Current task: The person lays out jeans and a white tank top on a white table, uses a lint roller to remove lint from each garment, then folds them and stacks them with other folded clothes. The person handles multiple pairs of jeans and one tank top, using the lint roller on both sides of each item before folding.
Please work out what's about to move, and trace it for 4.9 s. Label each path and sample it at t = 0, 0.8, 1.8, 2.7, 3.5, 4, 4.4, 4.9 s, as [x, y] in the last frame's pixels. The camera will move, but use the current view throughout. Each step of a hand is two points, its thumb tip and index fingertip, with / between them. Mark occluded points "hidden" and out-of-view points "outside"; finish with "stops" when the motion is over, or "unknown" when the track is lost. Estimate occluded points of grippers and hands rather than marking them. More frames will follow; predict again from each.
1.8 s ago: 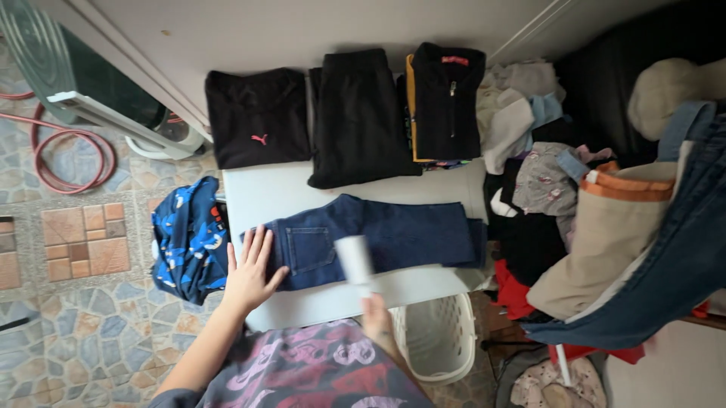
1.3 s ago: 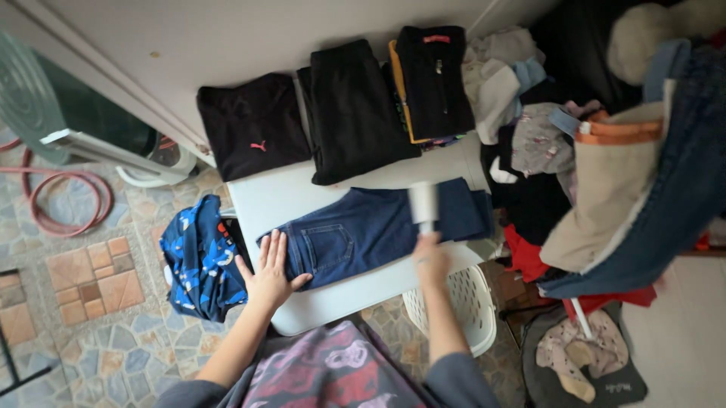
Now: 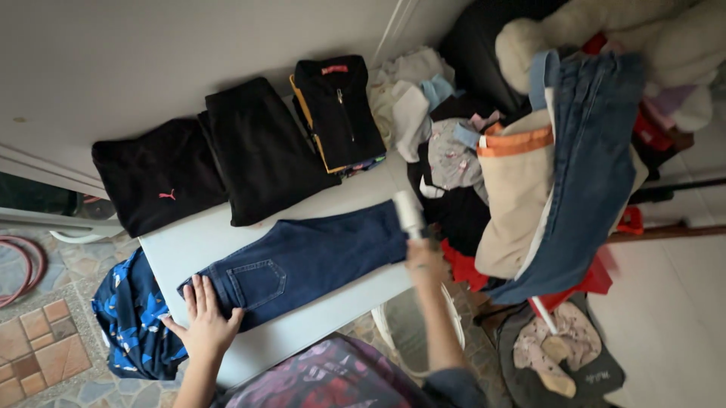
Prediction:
dark blue jeans: [301, 258] [301, 258] [306, 265] [421, 337] [287, 290] stops
white lint roller: [413, 227] [424, 179] stops
left hand: [242, 311]/[204, 278] [263, 281]/[246, 246] [344, 241]/[336, 223] [361, 321]/[361, 309] [223, 329]/[217, 311] [225, 328]/[217, 308] [223, 328]/[214, 311] [213, 327]/[208, 320]
right hand: [411, 243]/[419, 246] [428, 178]/[439, 153] [366, 255]/[369, 258] outside [340, 278]/[355, 272] [346, 278]/[355, 273] [341, 263]/[355, 262] [348, 260]/[359, 252]

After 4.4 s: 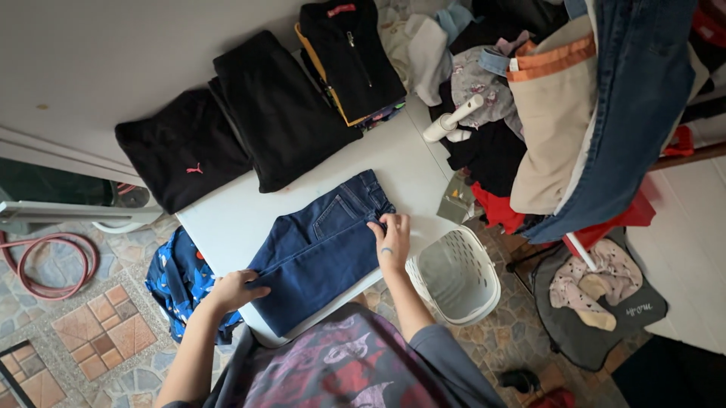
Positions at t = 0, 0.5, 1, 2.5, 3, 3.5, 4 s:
dark blue jeans: [320, 252] [318, 252] [311, 250] [273, 269] [340, 232] [334, 239] [336, 243]
left hand: [266, 293]/[256, 279] [257, 292]/[252, 287] [257, 292]/[246, 273] [211, 334]/[207, 317] [303, 247]/[280, 219] [291, 260]/[280, 246] [316, 250]/[312, 232]
right hand: [370, 224]/[384, 221] [377, 219]/[387, 211] [370, 214]/[378, 206] [248, 350]/[242, 289] [337, 250]/[332, 246] [343, 264]/[356, 258] [361, 241]/[371, 228]

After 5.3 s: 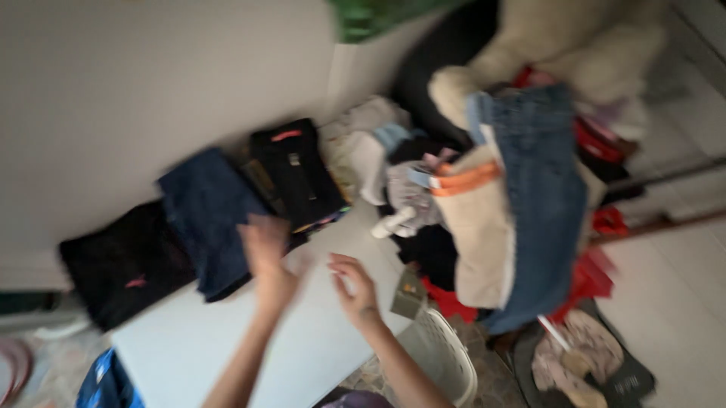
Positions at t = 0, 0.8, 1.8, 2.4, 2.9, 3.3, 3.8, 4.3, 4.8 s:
white lint roller: [394, 222] [394, 222] [394, 222] [394, 222] [382, 213] [304, 320] [255, 354] [270, 360] [300, 352]
light blue ripped jeans: [544, 198] [582, 215] outside [262, 335] [266, 336] [254, 346] [244, 356] [235, 355] [209, 374]
left hand: [306, 257]/[285, 224] [551, 274]/[548, 230] outside [187, 338]/[158, 310] [202, 338]/[168, 347] [181, 348]/[176, 364] [163, 366]/[165, 382] [153, 367]/[155, 384] [215, 365]/[197, 338]
right hand: [335, 275]/[334, 264] [665, 271]/[674, 268] [373, 372]/[357, 353] [362, 260]/[371, 241] [374, 204]/[382, 200] [308, 345]/[311, 336] [270, 372]/[271, 363] [289, 374]/[294, 361] [313, 382]/[317, 368]

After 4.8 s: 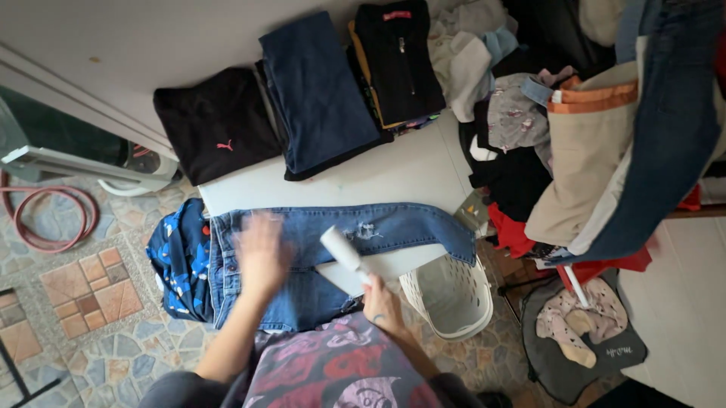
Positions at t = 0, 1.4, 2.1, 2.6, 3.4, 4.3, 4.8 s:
white lint roller: [351, 260] [452, 225] [381, 309] [509, 230] [463, 207] [323, 282] [330, 272]
light blue ripped jeans: [315, 252] [315, 252] [303, 271] [321, 259] [333, 231] [330, 235] [330, 238]
left hand: [288, 251]/[275, 222] [290, 260]/[272, 226] [232, 297]/[240, 302] [233, 237]/[241, 233] [257, 278]/[238, 260] [244, 282]/[237, 268] [240, 286]/[236, 277]
right hand: [367, 288]/[372, 278] [452, 259]/[453, 253] [354, 306]/[344, 302] [454, 238]/[469, 223] [424, 221]/[432, 214] [332, 309]/[334, 306] [332, 305]/[339, 301]

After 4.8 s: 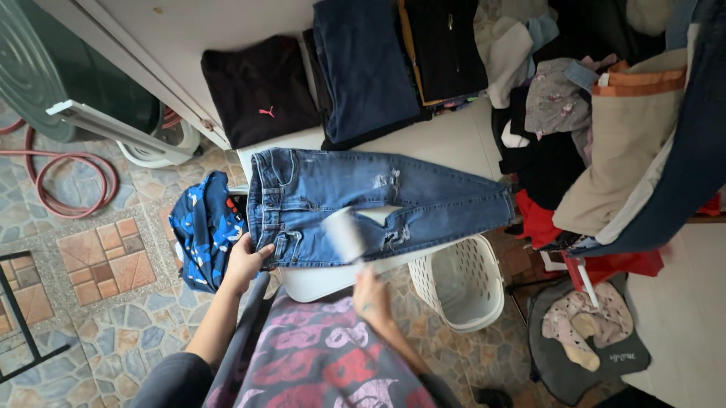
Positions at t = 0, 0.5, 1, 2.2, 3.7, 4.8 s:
white lint roller: [352, 247] [440, 229] [389, 251] [492, 261] [458, 148] [311, 225]
light blue ripped jeans: [363, 207] [363, 203] [351, 202] [361, 208] [364, 188] [365, 198]
left hand: [270, 245]/[267, 236] [283, 231]/[281, 209] [349, 208]/[342, 203] [259, 230]/[205, 243] [259, 175]/[232, 171] [244, 185]/[240, 193]
right hand: [359, 273]/[365, 271] [433, 255]/[432, 257] [394, 276]/[396, 278] [466, 241]/[472, 251] [478, 162]/[470, 151] [339, 240]/[343, 236]

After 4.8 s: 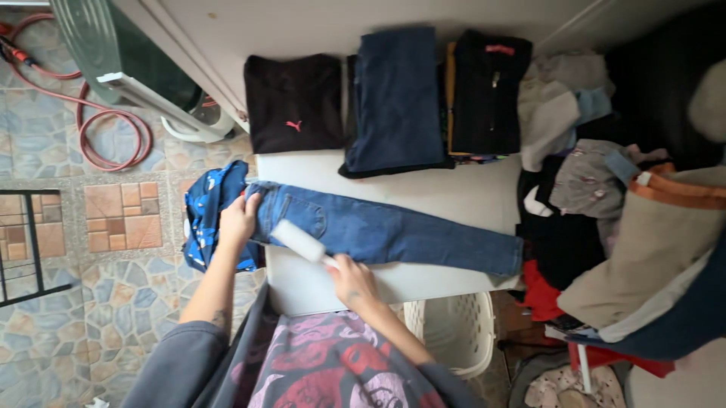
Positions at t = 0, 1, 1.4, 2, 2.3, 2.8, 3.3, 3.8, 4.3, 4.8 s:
white lint roller: [310, 248] [365, 258] [482, 248] [485, 273] [544, 269] [534, 237] [529, 209] [509, 199] [520, 203] [518, 240]
light blue ripped jeans: [369, 231] [352, 225] [355, 227] [357, 225] [359, 226] [365, 226] [363, 223] [361, 224] [364, 241] [367, 215]
left hand: [256, 196]/[251, 202] [235, 197]/[236, 212] [281, 206]/[268, 180] [371, 217]/[373, 195] [353, 210]/[355, 196] [342, 207]/[336, 196] [336, 195]/[331, 190] [322, 208]/[316, 187] [290, 231]/[297, 210] [298, 246]/[330, 228]
right hand: [332, 269]/[338, 266] [375, 286]/[382, 290] [467, 269]/[467, 277] [481, 295]/[482, 298] [520, 278]/[528, 283] [489, 243]/[513, 245] [498, 235]/[519, 230] [500, 231]/[513, 214] [524, 239]/[523, 231] [501, 267]/[518, 265]

